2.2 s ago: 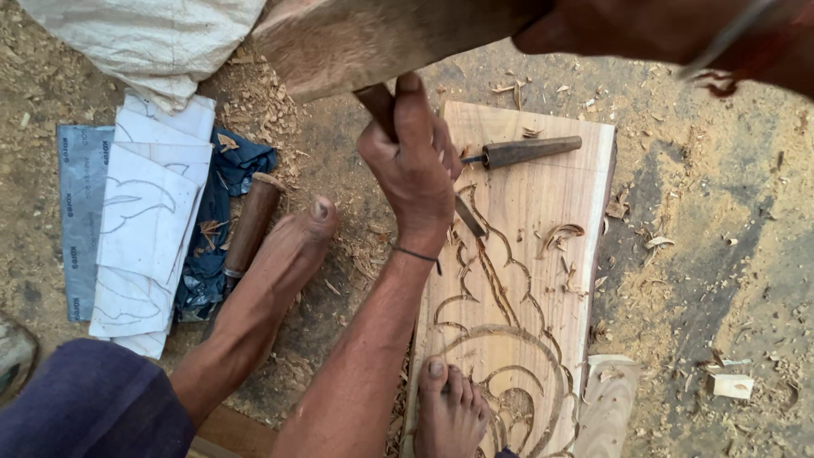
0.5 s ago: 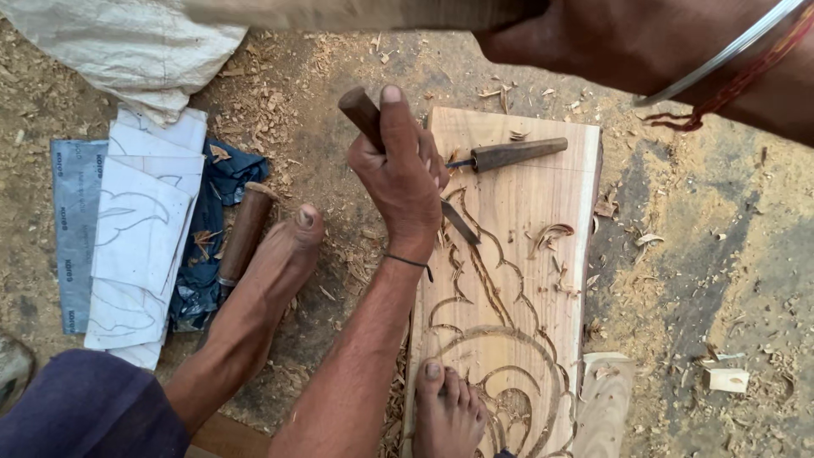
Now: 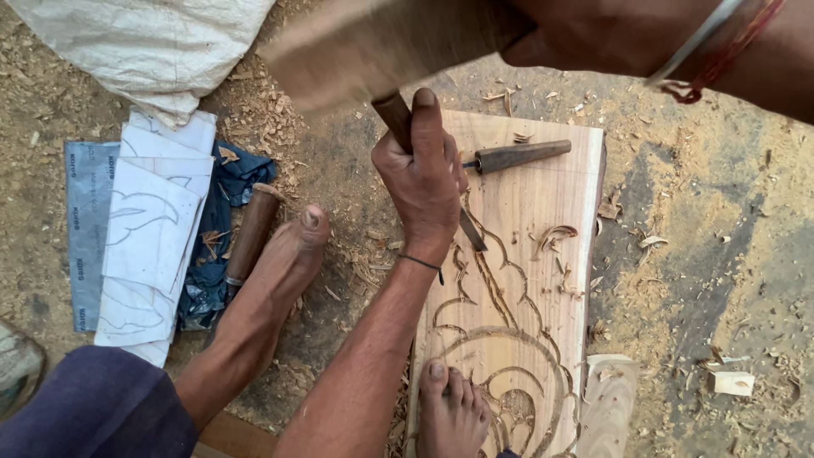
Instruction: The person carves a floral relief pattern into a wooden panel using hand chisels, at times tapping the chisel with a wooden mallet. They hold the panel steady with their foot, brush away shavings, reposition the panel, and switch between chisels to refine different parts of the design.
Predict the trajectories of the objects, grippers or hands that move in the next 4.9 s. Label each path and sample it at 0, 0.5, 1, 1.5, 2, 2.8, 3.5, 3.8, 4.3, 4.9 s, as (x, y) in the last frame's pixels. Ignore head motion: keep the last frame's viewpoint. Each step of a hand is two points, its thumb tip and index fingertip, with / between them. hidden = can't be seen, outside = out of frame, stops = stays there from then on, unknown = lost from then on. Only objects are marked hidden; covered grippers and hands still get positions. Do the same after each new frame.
wooden block mallet: (394, 46) (376, 21) (374, 39) (377, 25) (401, 26) (440, 87) (398, 34) (406, 76) (419, 77) (406, 35)
chisel with round wooden handle: (396, 120) (386, 116) (385, 124) (374, 128) (392, 130) (416, 156) (385, 138) (400, 148) (411, 147) (409, 155)
left hand: (426, 106)/(441, 156) (418, 105)/(434, 156) (414, 113)/(433, 162) (401, 112)/(421, 166) (421, 117)/(438, 164) (439, 139)/(453, 184) (413, 121)/(430, 177) (427, 125)/(448, 183) (437, 126)/(453, 179) (437, 143)/(453, 192)
right hand: (432, 378)/(446, 366) (430, 394)/(434, 362) (430, 386)/(435, 362) (433, 379)/(443, 365) (429, 389)/(436, 359) stops

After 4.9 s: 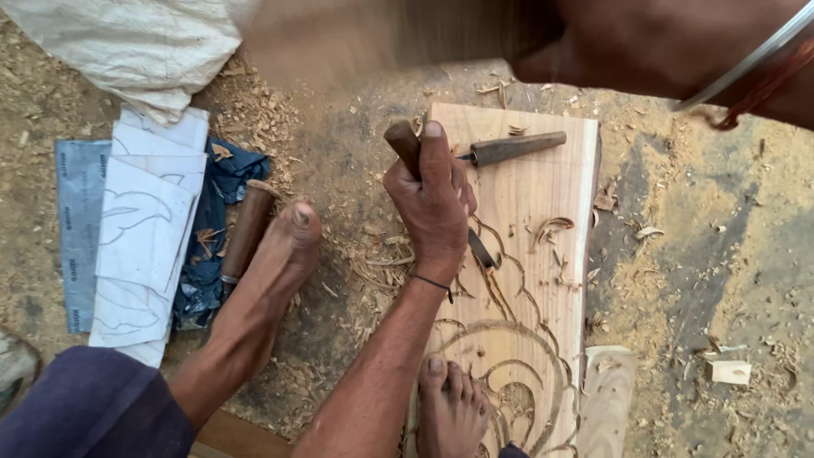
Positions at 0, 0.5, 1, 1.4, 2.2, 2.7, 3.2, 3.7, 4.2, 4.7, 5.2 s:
wooden block mallet: (401, 32) (416, 40) (438, 41) (406, 97) (414, 104) (421, 118) (427, 130) (458, 160) (430, 102) (396, 107) (398, 117)
chisel with round wooden handle: (407, 148) (412, 164) (385, 142) (406, 158) (415, 167) (414, 184) (420, 195) (455, 221) (407, 183) (414, 172) (412, 179)
left hand: (434, 135)/(451, 184) (438, 154)/(457, 201) (401, 127)/(424, 182) (438, 136)/(456, 191) (445, 144)/(459, 197) (442, 162)/(458, 200) (445, 175)/(461, 218) (473, 183)/(480, 216) (431, 164)/(441, 216) (447, 147)/(457, 203) (444, 154)/(454, 198)

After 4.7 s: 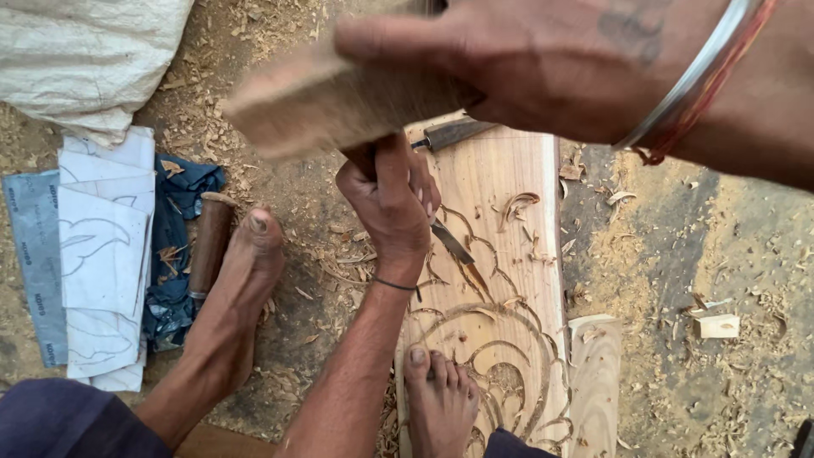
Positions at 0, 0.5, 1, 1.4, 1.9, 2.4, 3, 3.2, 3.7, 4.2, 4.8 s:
wooden block mallet: (356, 99) (360, 108) (365, 120) (376, 138) (376, 118) (382, 115) (433, 62) (429, 89) (368, 106) (380, 121) (439, 161)
chisel with round wooden handle: (362, 160) (364, 168) (370, 178) (377, 195) (380, 192) (393, 195) (382, 201) (384, 197) (385, 199) (394, 200) (408, 218)
left hand: (389, 131)/(413, 187) (392, 138)/(411, 183) (400, 153)/(416, 202) (404, 167)/(425, 217) (409, 166)/(421, 218) (418, 180)/(433, 217) (411, 177)/(426, 228) (406, 170)/(421, 219) (413, 175)/(431, 209) (421, 182)/(443, 211) (440, 188)/(449, 228)
right hand: (419, 378)/(418, 347) (421, 378)/(419, 344) (418, 378)/(420, 349) (422, 376)/(426, 349) (423, 379)/(425, 350) (420, 382)/(425, 350) (418, 381)/(423, 355) (413, 382)/(420, 353) (418, 382)/(422, 354) (424, 385)/(426, 361) (533, 156)/(439, 109)

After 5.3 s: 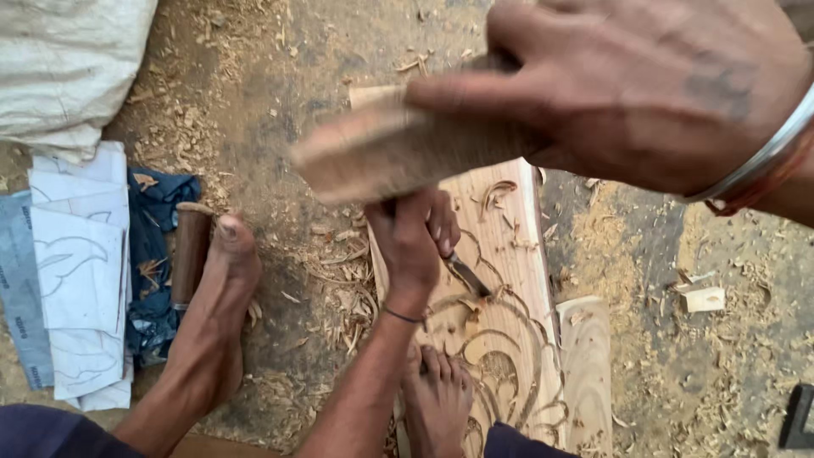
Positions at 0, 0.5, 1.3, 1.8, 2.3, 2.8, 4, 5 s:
wooden block mallet: (413, 146) (417, 96) (456, 109) (454, 142) (478, 110) (588, 196) (541, 265) (518, 367)
chisel with round wooden handle: (388, 207) (373, 180) (376, 181) (402, 204) (386, 190) (516, 263) (398, 117) (700, 283)
left hand: (418, 175)/(432, 219) (397, 162)/(420, 207) (399, 155)/(417, 205) (433, 181)/(440, 222) (417, 163)/(424, 208) (571, 234)/(559, 228) (469, 71)/(445, 127) (745, 290)/(669, 323)
right hand: (533, 149)/(445, 96) (501, 154)/(423, 41) (543, 153)/(475, 47) (547, 166)/(465, 88) (562, 156)/(510, 44) (655, 235)/(614, 145) (516, 281)/(553, 236) (492, 361)/(550, 343)

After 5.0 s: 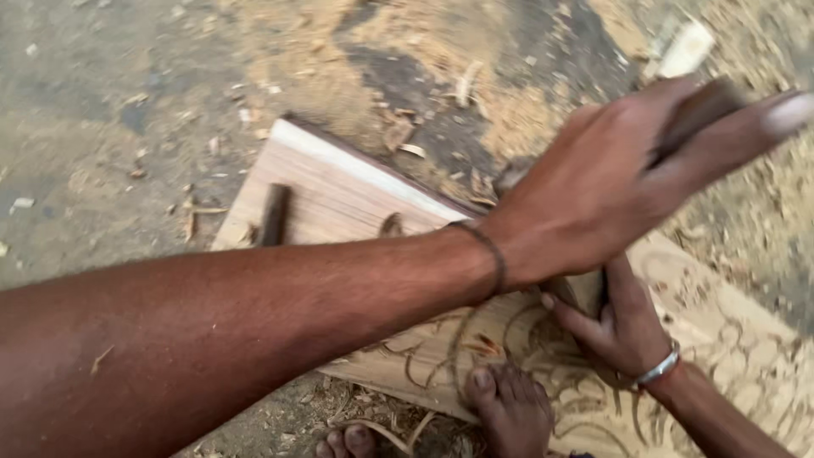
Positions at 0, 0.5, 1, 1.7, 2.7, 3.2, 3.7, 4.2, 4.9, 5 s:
wooden block mallet: (579, 286) (637, 348) (631, 370) (700, 360) (713, 326) (695, 327) (692, 331) (683, 329) (701, 323) (705, 315)
chisel with round wooden handle: (680, 127) (680, 273) (688, 298) (683, 324) (668, 324) (657, 321) (646, 313) (633, 303) (656, 280) (659, 288)
left hand: (742, 140)/(681, 170) (764, 319)/(646, 296) (744, 349)/(644, 324) (699, 361)/(656, 353) (675, 352)/(633, 344) (662, 351)/(626, 338) (650, 341)/(614, 333) (634, 332)/(590, 324) (665, 311)/(626, 311) (666, 318)/(630, 317)
right hand: (553, 304)/(586, 235) (604, 380)/(650, 343) (606, 386)/(646, 349) (652, 390)/(688, 372) (680, 372)/(666, 355) (656, 382)/(679, 356) (661, 382)/(703, 340) (659, 384)/(691, 332) (650, 368)/(646, 382) (658, 358)/(634, 371)

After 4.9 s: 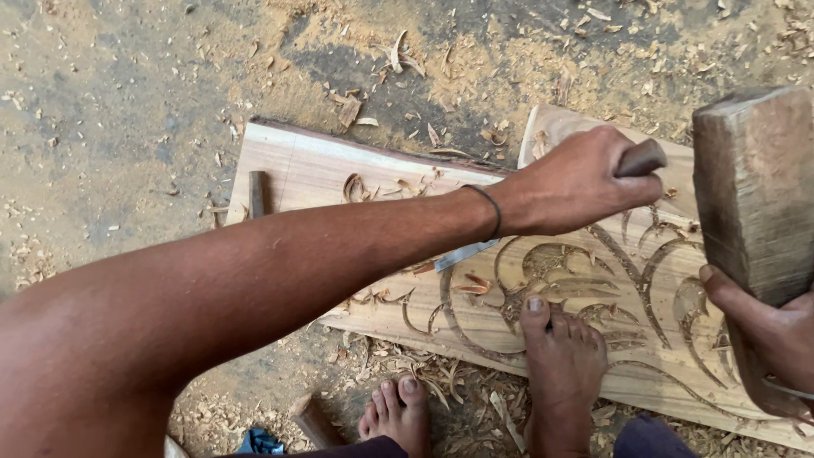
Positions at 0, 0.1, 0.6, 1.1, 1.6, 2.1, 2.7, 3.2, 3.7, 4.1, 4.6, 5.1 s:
wooden block mallet: (759, 216) (766, 207) (738, 181) (722, 195) (711, 199) (700, 221) (716, 219) (701, 221) (664, 239) (707, 235) (722, 220) (720, 189)
chisel with round wooden handle: (635, 162) (644, 171) (653, 195) (642, 202) (629, 207) (626, 226) (611, 228) (593, 222) (581, 233) (596, 202) (603, 198) (613, 193)
left hand: (653, 191)/(615, 205) (658, 199)/(623, 210) (663, 220)/(621, 229) (651, 228)/(620, 234) (639, 235)/(614, 239) (630, 254)/(607, 253) (608, 257)/(582, 254) (602, 252)/(595, 232) (583, 259)/(551, 258) (610, 228)/(570, 233) (615, 224)/(579, 235) (618, 222)/(581, 226)
right hand: (705, 281)/(712, 302) (716, 269)/(697, 293) (704, 262)/(706, 262) (695, 261)/(689, 255) (691, 274)/(688, 267) (677, 280)/(676, 269) (683, 284)/(687, 266) (670, 292)/(677, 264) (657, 307)/(682, 253) (670, 304)/(673, 309) (681, 280)/(658, 280) (670, 271)/(659, 278)

